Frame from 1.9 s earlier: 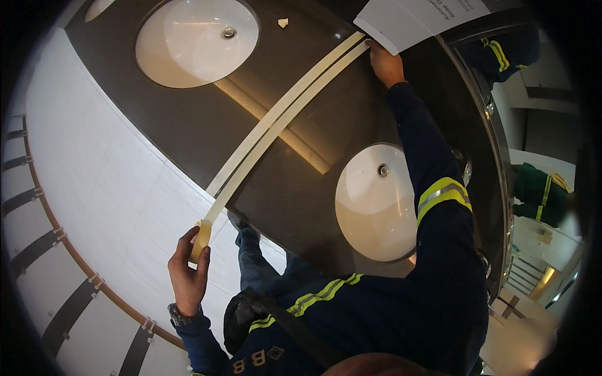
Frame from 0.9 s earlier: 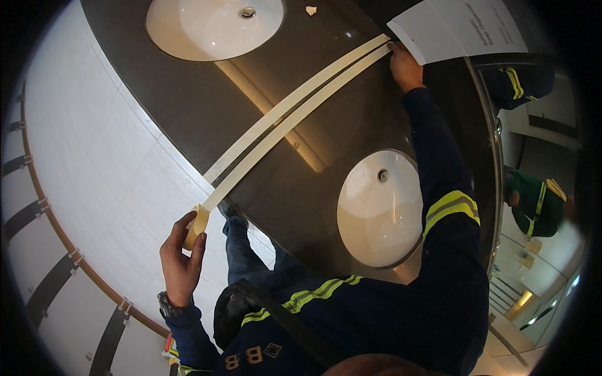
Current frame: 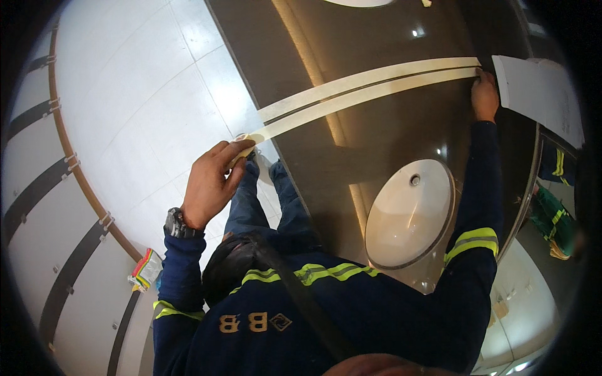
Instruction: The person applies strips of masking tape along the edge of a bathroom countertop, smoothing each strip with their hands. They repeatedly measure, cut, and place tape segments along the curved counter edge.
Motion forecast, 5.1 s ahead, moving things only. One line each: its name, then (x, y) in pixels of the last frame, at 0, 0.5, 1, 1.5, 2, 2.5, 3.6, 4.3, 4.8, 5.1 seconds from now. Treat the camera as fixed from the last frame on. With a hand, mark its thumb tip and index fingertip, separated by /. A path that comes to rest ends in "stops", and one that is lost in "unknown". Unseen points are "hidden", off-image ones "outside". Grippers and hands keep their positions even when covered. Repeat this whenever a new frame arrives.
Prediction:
left hand: (242, 162)/(251, 144) (240, 162)/(247, 143) (239, 160)/(246, 147) (247, 146)/(252, 133) (258, 139)/(258, 145) (253, 139)/(245, 149) stops
right hand: (479, 79)/(479, 68) (478, 78)/(478, 68) (474, 74)/(476, 69) (472, 71)/(475, 69) (475, 72)/(478, 68) (474, 73)/(476, 70) (474, 78)/(475, 71) (441, 89)/(444, 74) (437, 90)/(440, 75) (439, 88)/(439, 75)

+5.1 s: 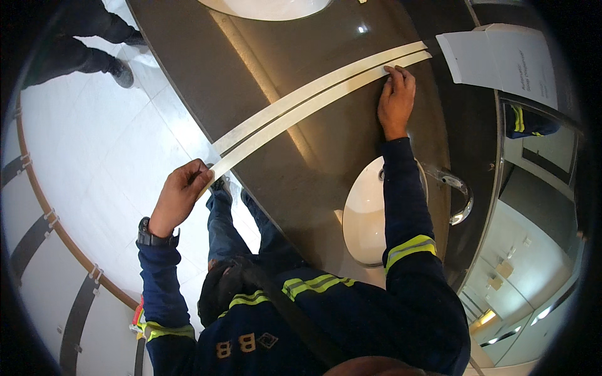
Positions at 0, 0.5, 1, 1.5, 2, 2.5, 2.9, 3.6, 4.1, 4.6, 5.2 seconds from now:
right hand: (389, 79)/(388, 66) (392, 78)/(389, 67) (298, 127)/(290, 114) (287, 134)/(279, 124) stops

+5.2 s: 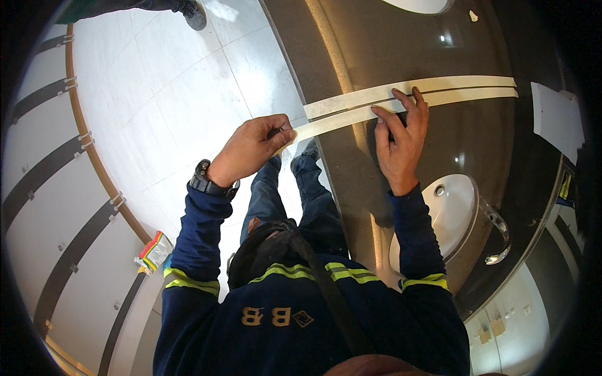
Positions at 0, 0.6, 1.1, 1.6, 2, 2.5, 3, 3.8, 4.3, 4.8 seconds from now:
roll of masking tape: (282, 149) (287, 145) (278, 143) (281, 150) (280, 151) (285, 132) (298, 135) (291, 132) (271, 135) (278, 130)
left hand: (293, 134)/(287, 142) (296, 134)/(292, 137) (290, 120)/(289, 119) (277, 127)/(282, 122) (275, 126)/(281, 120) (277, 117)/(288, 108) (269, 66)/(293, 56) (310, 115)/(341, 126) (313, 130)/(342, 126) (324, 131)/(341, 122)
right hand: (379, 122)/(373, 111) (382, 123)/(377, 113) (331, 152)/(345, 111) (455, 95)/(478, 78) (478, 80)/(497, 74) (395, 89)/(437, 79) (297, 132)/(338, 117) (280, 134)/(306, 137) (266, 137)/(277, 132) (271, 132)/(282, 128)

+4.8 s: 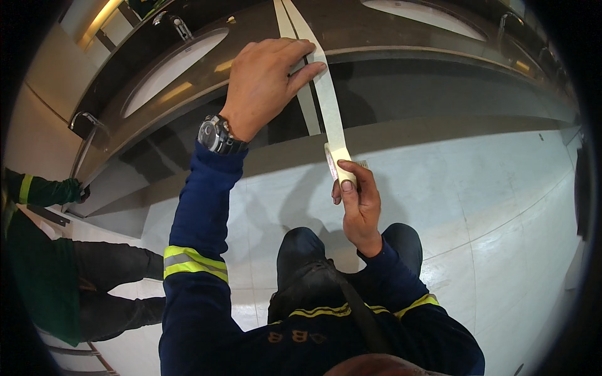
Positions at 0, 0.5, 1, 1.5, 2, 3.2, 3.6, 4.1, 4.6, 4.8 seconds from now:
roll of masking tape: (340, 165) (339, 161) (338, 165) (347, 161) (343, 163) (330, 159) stops
left hand: (323, 69)/(310, 51) (323, 71)/(309, 51) (318, 66)/(313, 45) (305, 61)/(309, 47) (303, 59)/(297, 49) (295, 46)/(290, 29) (299, 49)/(294, 35) (306, 51)/(294, 40) (307, 60)/(303, 47) (306, 65)/(302, 50)
right hand: (344, 183)/(339, 163) (345, 179)/(339, 159) (336, 189)/(339, 164) (337, 203)/(356, 164) (346, 181)/(358, 150) (332, 154)/(334, 134) (327, 135)/(321, 143) (330, 134)/(324, 143) stops

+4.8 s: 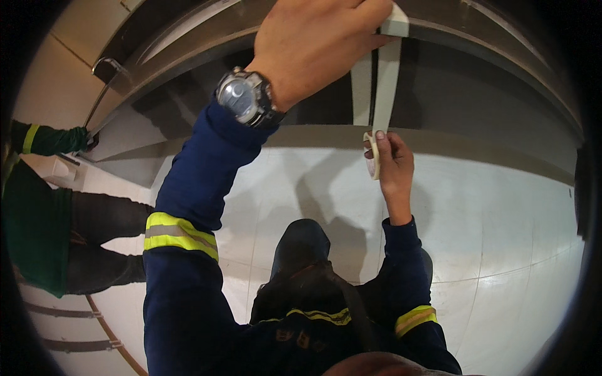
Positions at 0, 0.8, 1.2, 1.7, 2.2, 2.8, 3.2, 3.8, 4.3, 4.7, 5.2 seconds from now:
roll of masking tape: (372, 155) (373, 153) (372, 155) (370, 164) (369, 170) (369, 164) (377, 158) (368, 155) (368, 153) (372, 154) (375, 152)
left hand: (373, 38)/(375, 17) (377, 40)/(373, 19) (372, 39)/(375, 16) (366, 36)/(370, 15) (364, 32)/(370, 11) (372, 29)/(375, 6) (369, 29)/(375, 11) (367, 26)/(370, 9) (367, 33)/(373, 10) (367, 33)/(375, 10) (372, 35)/(376, 15)
right hand: (381, 131)/(369, 140) (378, 130)/(369, 140) (377, 131)/(367, 141) (380, 141)/(367, 147) (380, 149)/(365, 156) (378, 145)/(365, 151) (386, 138)/(373, 145) (376, 134)/(366, 141) (374, 131)/(366, 139) (377, 134)/(369, 139) (383, 137)/(373, 139)

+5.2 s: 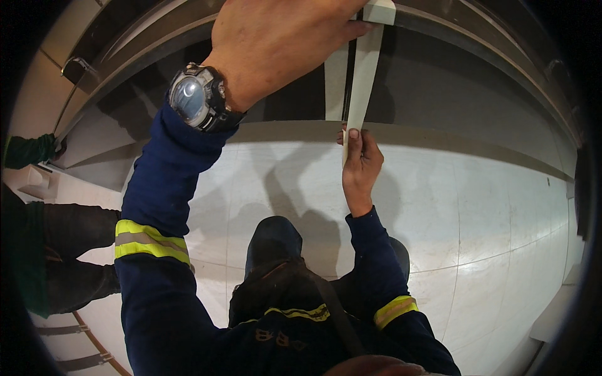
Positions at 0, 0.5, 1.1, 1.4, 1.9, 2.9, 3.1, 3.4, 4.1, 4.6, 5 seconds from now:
roll of masking tape: (345, 146) (341, 146) (340, 144) (341, 141) (336, 139) (329, 138) (329, 141) (329, 145) (331, 149) (331, 142) (341, 161)
left hand: (345, 23)/(350, 1) (341, 25)/(348, 1) (338, 26)/outside (338, 29)/outside (341, 25)/outside (300, 101)/(335, 67) (287, 116)/(324, 95) (288, 117)/(329, 116) (337, 126)/(356, 88) (329, 119)/(357, 88) (326, 132)/(353, 100)
right hand: (353, 130)/(343, 132) (348, 128)/(338, 133) (348, 125)/(338, 135) (347, 126)/(340, 136) (340, 121)/(338, 130) (333, 119)/(329, 120) (330, 122)/(325, 120) (333, 124)/(335, 119) (334, 126)/(328, 123) (340, 119)/(329, 115) (341, 141)/(331, 141)

